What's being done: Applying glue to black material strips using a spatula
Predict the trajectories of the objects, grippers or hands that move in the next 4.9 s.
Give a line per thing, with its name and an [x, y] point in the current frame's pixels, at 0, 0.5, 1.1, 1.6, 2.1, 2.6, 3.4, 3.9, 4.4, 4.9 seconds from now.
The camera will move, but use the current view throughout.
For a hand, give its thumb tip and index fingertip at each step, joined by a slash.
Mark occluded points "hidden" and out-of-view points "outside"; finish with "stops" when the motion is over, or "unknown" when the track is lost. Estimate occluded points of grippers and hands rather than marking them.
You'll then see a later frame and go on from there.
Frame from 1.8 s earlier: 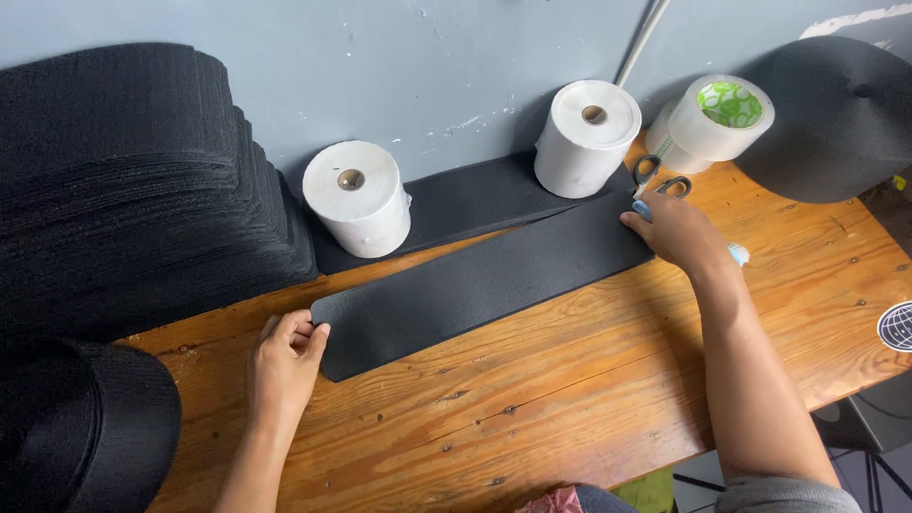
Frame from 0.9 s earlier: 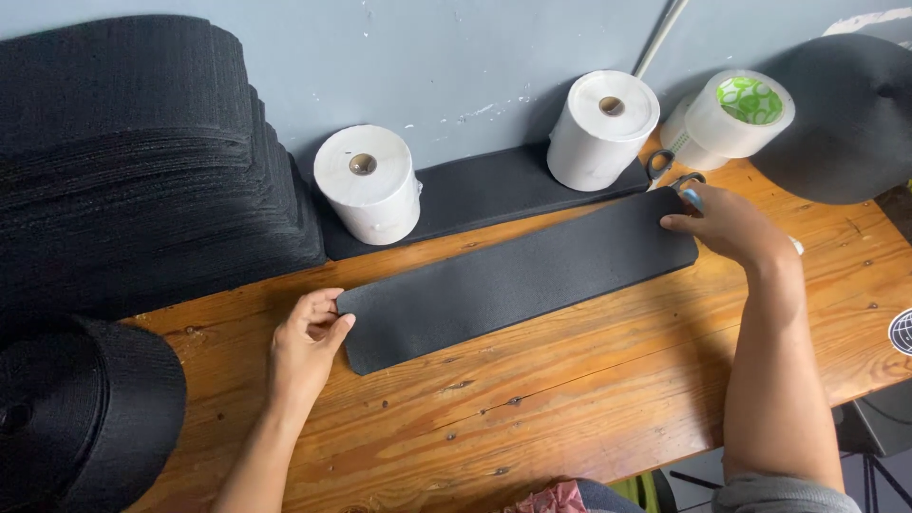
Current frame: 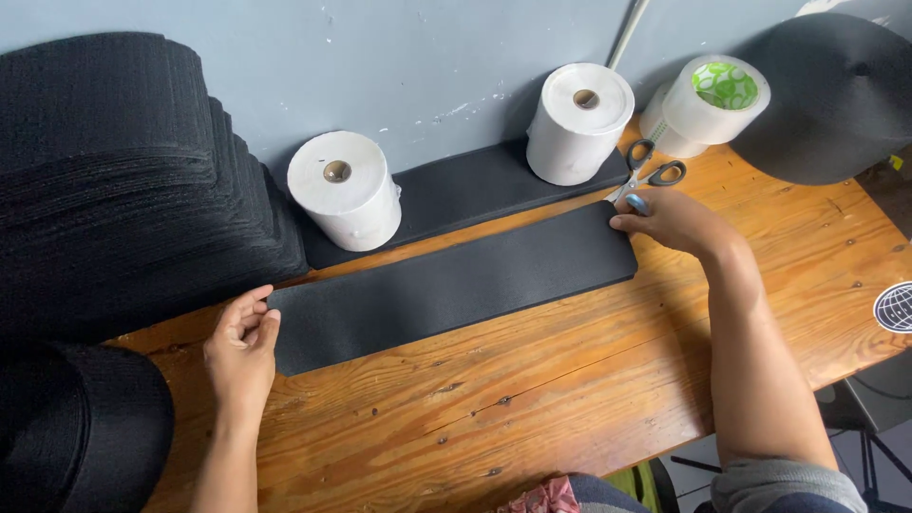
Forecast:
right hand: [616, 224]/[615, 221] [612, 222]/[609, 205] [609, 218]/[617, 213] [608, 211]/[613, 208] [613, 213]/[615, 203] [611, 209]/[614, 204] [611, 211]/[615, 204] [611, 211]/[613, 202] [621, 213]/[621, 206] [623, 210]/[631, 219]

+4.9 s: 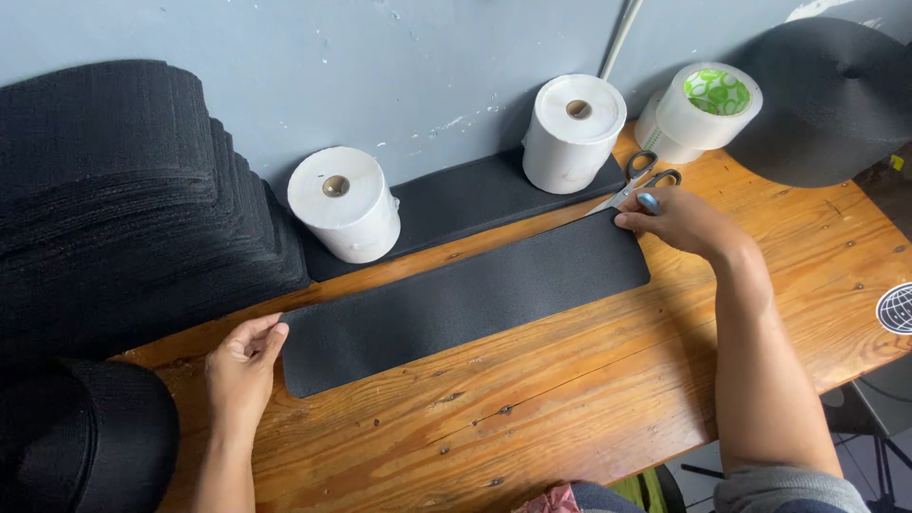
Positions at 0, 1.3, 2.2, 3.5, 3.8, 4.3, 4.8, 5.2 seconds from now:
black fabric strip: [466, 302] [439, 315] [431, 317] [383, 336] stops
light blue brush: hidden [605, 221] [594, 227] [610, 237] [611, 238] [608, 234] [603, 206] [587, 214]
left hand: [281, 327]/[280, 318] [262, 334]/[260, 316] [392, 373]/[375, 311] [531, 334]/[521, 272] [531, 329]/[519, 271] [532, 329]/[519, 269] [520, 326]/[510, 266] [519, 327]/[507, 265]
right hand: [618, 218]/[627, 227] [580, 232]/[583, 230] [569, 237]/[581, 240] [548, 244]/[558, 247] [547, 251]/[554, 247] [543, 243]/[545, 238] [635, 156]/[606, 185] [611, 164]/[592, 191]

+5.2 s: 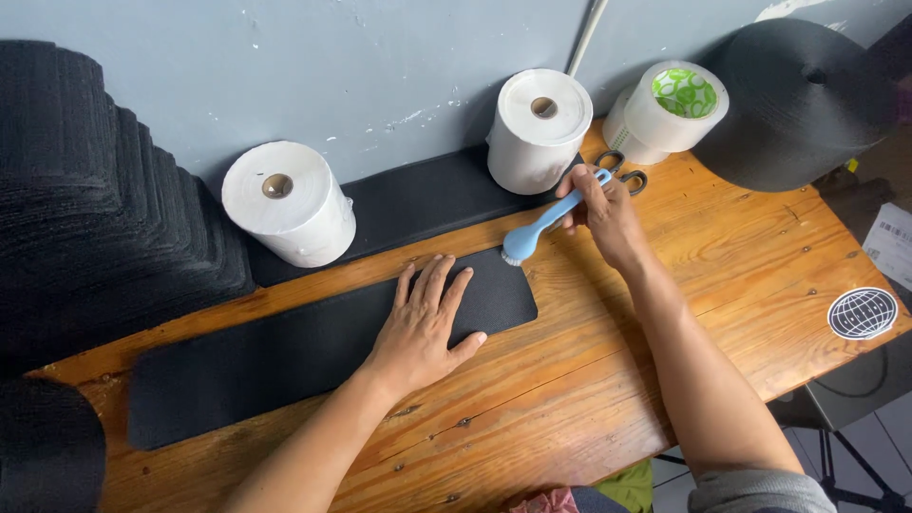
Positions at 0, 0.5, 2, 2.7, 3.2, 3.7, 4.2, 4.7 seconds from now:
light blue brush: [553, 217] [540, 215] [545, 243] [513, 231] [503, 240] [501, 250] [513, 284] [514, 241]
left hand: [482, 335]/[469, 270] [481, 336]/[468, 271] [483, 336]/[470, 272] [485, 336]/[462, 254] stops
right hand: [578, 166]/[559, 192] [564, 172]/[542, 196] [549, 191]/[543, 223] [532, 191]/[517, 212] [518, 201]/[504, 223] [511, 208]/[500, 232] [502, 243]/[506, 272] [530, 198]/[516, 221]

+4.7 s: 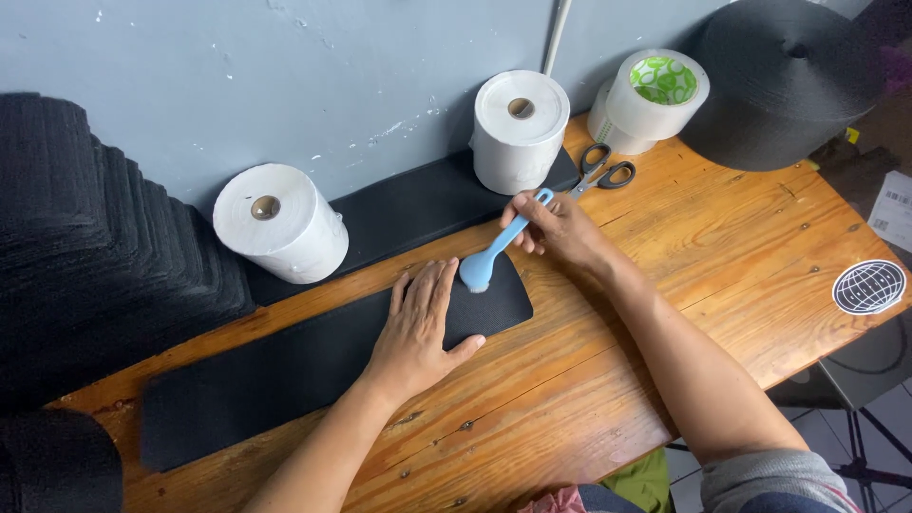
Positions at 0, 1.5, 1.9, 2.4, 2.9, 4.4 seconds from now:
light blue brush: [503, 241] [522, 220] [529, 211] [552, 217] [546, 215] [543, 207]
left hand: [482, 340]/[455, 257] [479, 332]/[452, 270] [476, 330]/[465, 285] [465, 337]/[456, 281] [468, 332]/[442, 278] [438, 345]/[427, 288]
right hand: [515, 197]/[504, 222] [541, 171]/[523, 198] [549, 157]/[528, 190] [573, 169]/[557, 192] [570, 176]/[556, 187] [574, 177]/[555, 193]

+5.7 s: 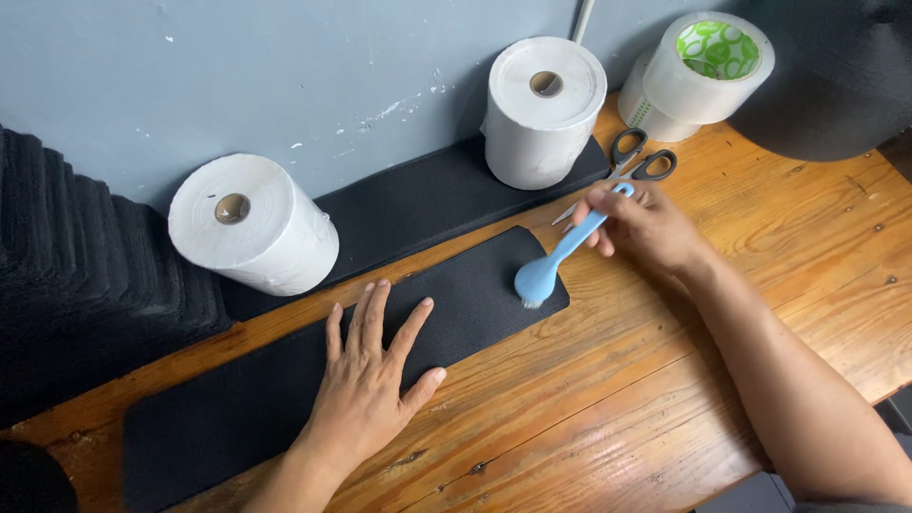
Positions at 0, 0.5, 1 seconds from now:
light blue brush: [571, 242] [569, 206] [561, 215]
right hand: [591, 195]/[572, 224] [607, 170]/[580, 191] [597, 178]/[572, 199]

